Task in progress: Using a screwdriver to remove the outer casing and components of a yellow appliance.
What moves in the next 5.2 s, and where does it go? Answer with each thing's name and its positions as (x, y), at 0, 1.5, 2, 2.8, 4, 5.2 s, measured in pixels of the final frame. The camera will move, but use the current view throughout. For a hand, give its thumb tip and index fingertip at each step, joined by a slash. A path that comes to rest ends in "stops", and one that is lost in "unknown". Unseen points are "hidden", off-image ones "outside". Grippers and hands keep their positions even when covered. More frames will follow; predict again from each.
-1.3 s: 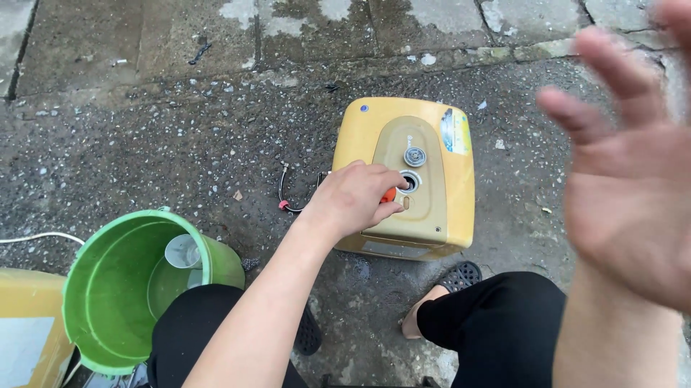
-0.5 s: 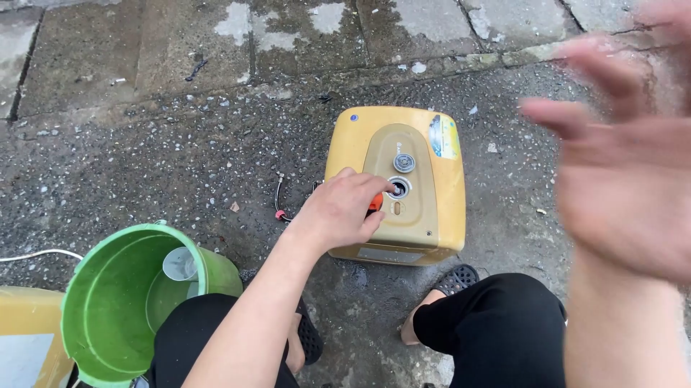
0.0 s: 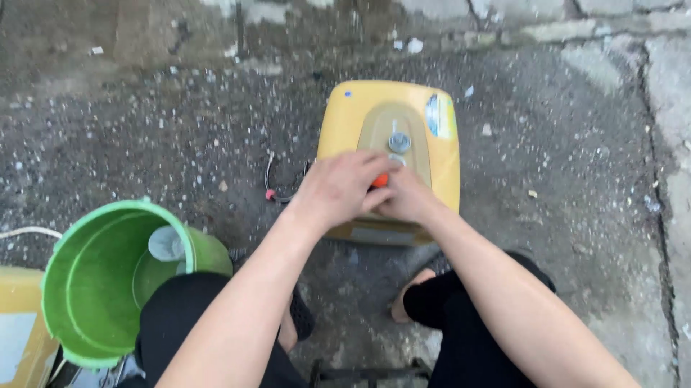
orange and blue screwdriver: (380, 180) (378, 189) (372, 186) (371, 172) (376, 168) (373, 162)
left hand: (385, 195)/(392, 171) (375, 196)/(396, 173) (374, 194)/(384, 176) (364, 182)/(379, 159) (380, 180)/(387, 150) (370, 181)/(379, 142)
right hand: (369, 221)/(375, 200) (379, 241)/(380, 198) (388, 231)/(427, 181) (398, 224)/(420, 177) (376, 186)/(376, 168) (370, 195)/(371, 181)

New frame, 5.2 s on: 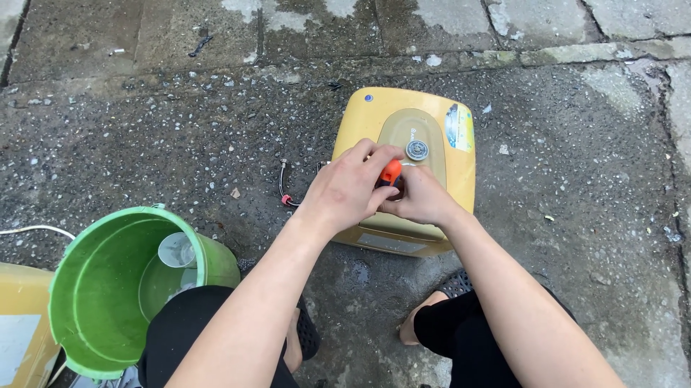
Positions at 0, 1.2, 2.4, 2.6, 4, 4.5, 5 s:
orange and blue screwdriver: (391, 175) hidden (379, 185) stops
left hand: (387, 193)/(399, 155) (406, 187)/(390, 177) (403, 181)/(366, 183) (408, 181)/(371, 182) (409, 183)/(374, 180) (410, 182)/(374, 180) (410, 181)/(378, 173)
right hand: (384, 207)/(385, 193) (368, 219)/(373, 209) (430, 181)/(424, 173) (411, 184)/(402, 177) (424, 157)/(423, 154) (428, 157)/(430, 147) (428, 171)/(414, 148)

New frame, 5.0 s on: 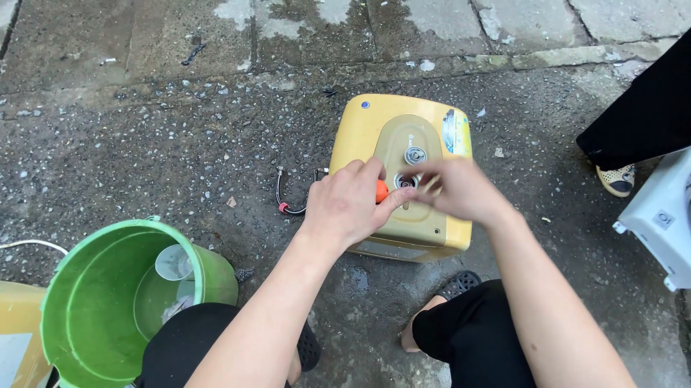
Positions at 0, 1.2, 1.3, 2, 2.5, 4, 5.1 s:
left hand: (409, 191)/(376, 182) (404, 203)/(398, 182) (395, 202)/(397, 181) (398, 188)/(378, 172) (407, 204)/(401, 185) (398, 194)/(393, 166) (378, 206)/(400, 168)
right hand: (426, 179)/(412, 157) (377, 229)/(378, 203) (376, 230)/(377, 204) (384, 210)/(393, 172) (392, 208)/(387, 161) (508, 278)/(533, 113) outside

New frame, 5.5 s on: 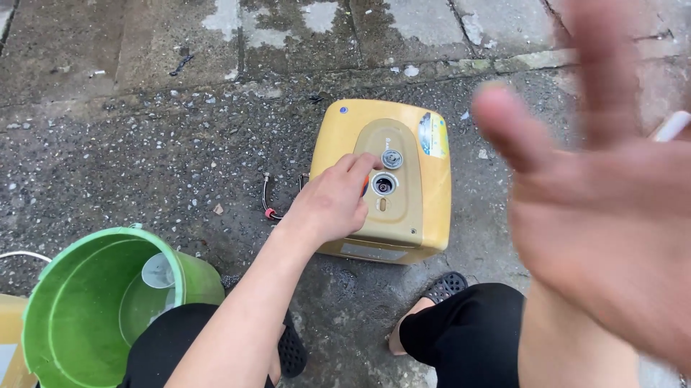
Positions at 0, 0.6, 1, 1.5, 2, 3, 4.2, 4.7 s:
orange and blue screwdriver: (366, 183) (356, 190) (352, 181) (360, 199) (348, 184) (344, 177) (345, 182) (339, 183)
left hand: (355, 202)/(377, 169) (350, 202)/(362, 179) (370, 183)/(337, 186) (376, 199)/(364, 193) (367, 180)/(336, 185) (354, 186)/(335, 169) (362, 176)/(339, 181) (347, 181)/(332, 172)
right hand: (665, 332)/(663, 124) (364, 237)/(365, 222) (358, 233)/(363, 221) (358, 229)/(364, 219) (357, 234)/(365, 226) (362, 238)/(361, 224) (361, 237)/(357, 225) (359, 236)/(354, 222)

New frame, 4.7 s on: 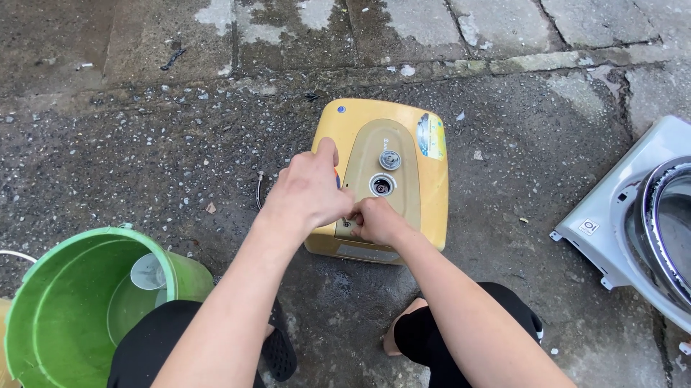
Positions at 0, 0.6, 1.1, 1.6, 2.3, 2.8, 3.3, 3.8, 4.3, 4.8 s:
orange and blue screwdriver: (338, 183) (342, 214) (337, 191) (332, 202) (328, 207) (324, 202) (314, 210) (322, 209) (335, 206) (346, 183)
left hand: (346, 182)/(330, 172) (355, 179)/(337, 173) (344, 187)/(326, 187) (341, 169)/(318, 180) (324, 179)/(303, 185) (309, 171)/(296, 184) (300, 176)/(288, 188) (316, 181)/(298, 190) (333, 180)/(315, 191) (349, 189)/(342, 180)

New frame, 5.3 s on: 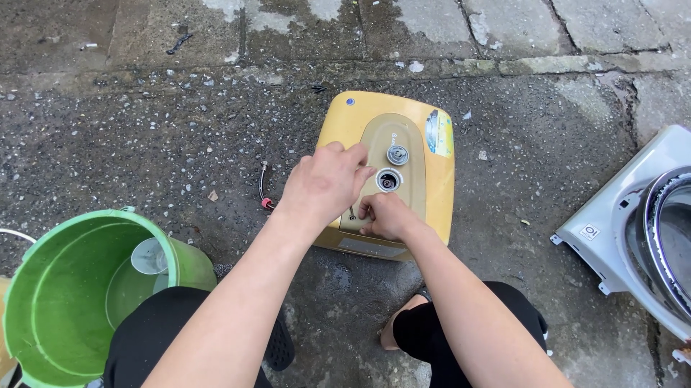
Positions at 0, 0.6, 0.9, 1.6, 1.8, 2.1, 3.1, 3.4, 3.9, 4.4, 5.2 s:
orange and blue screwdriver: (351, 210) (339, 172) (345, 175) (349, 178) (355, 182) (360, 179) (357, 177) (356, 179) (357, 187) (355, 189) (342, 181)
left hand: (357, 175)/(359, 158) (341, 169)/(335, 159) (349, 173)/(343, 167) (347, 179)/(344, 166) (342, 190)/(356, 165) (356, 183)/(362, 169) (354, 180)/(356, 171) (356, 190)/(357, 169) (353, 192)/(362, 169) (352, 198)/(364, 168) (349, 176)/(333, 167)

